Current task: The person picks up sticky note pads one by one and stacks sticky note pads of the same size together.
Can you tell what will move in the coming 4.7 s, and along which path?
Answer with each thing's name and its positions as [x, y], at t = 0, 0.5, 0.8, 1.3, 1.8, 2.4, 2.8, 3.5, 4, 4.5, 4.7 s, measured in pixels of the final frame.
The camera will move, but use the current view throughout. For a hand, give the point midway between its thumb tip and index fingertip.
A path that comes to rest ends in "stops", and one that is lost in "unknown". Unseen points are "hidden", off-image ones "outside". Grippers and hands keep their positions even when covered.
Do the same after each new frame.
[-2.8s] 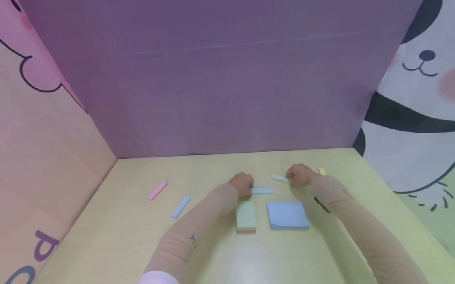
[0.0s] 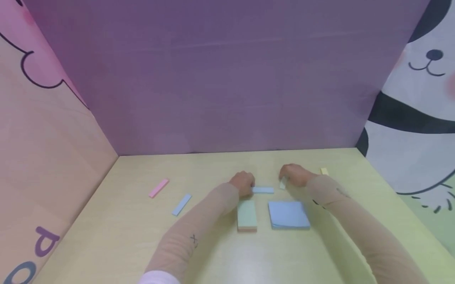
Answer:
narrow green sticky note pad: [284, 182] [281, 180] [282, 178] [282, 177] [282, 178] [282, 179] [281, 179] [281, 177] [277, 178] [270, 182] [268, 183]
right hand: [285, 178] [286, 179] [286, 179] [287, 176] [284, 180] [284, 180] [284, 179] [284, 177] [280, 180] [274, 184] [273, 185]

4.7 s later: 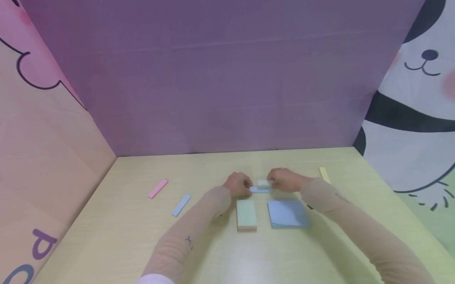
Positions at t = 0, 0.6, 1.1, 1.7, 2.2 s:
narrow green sticky note pad: [267, 183] [261, 187] [260, 188] [260, 189] hidden
right hand: [272, 185] [266, 188] stops

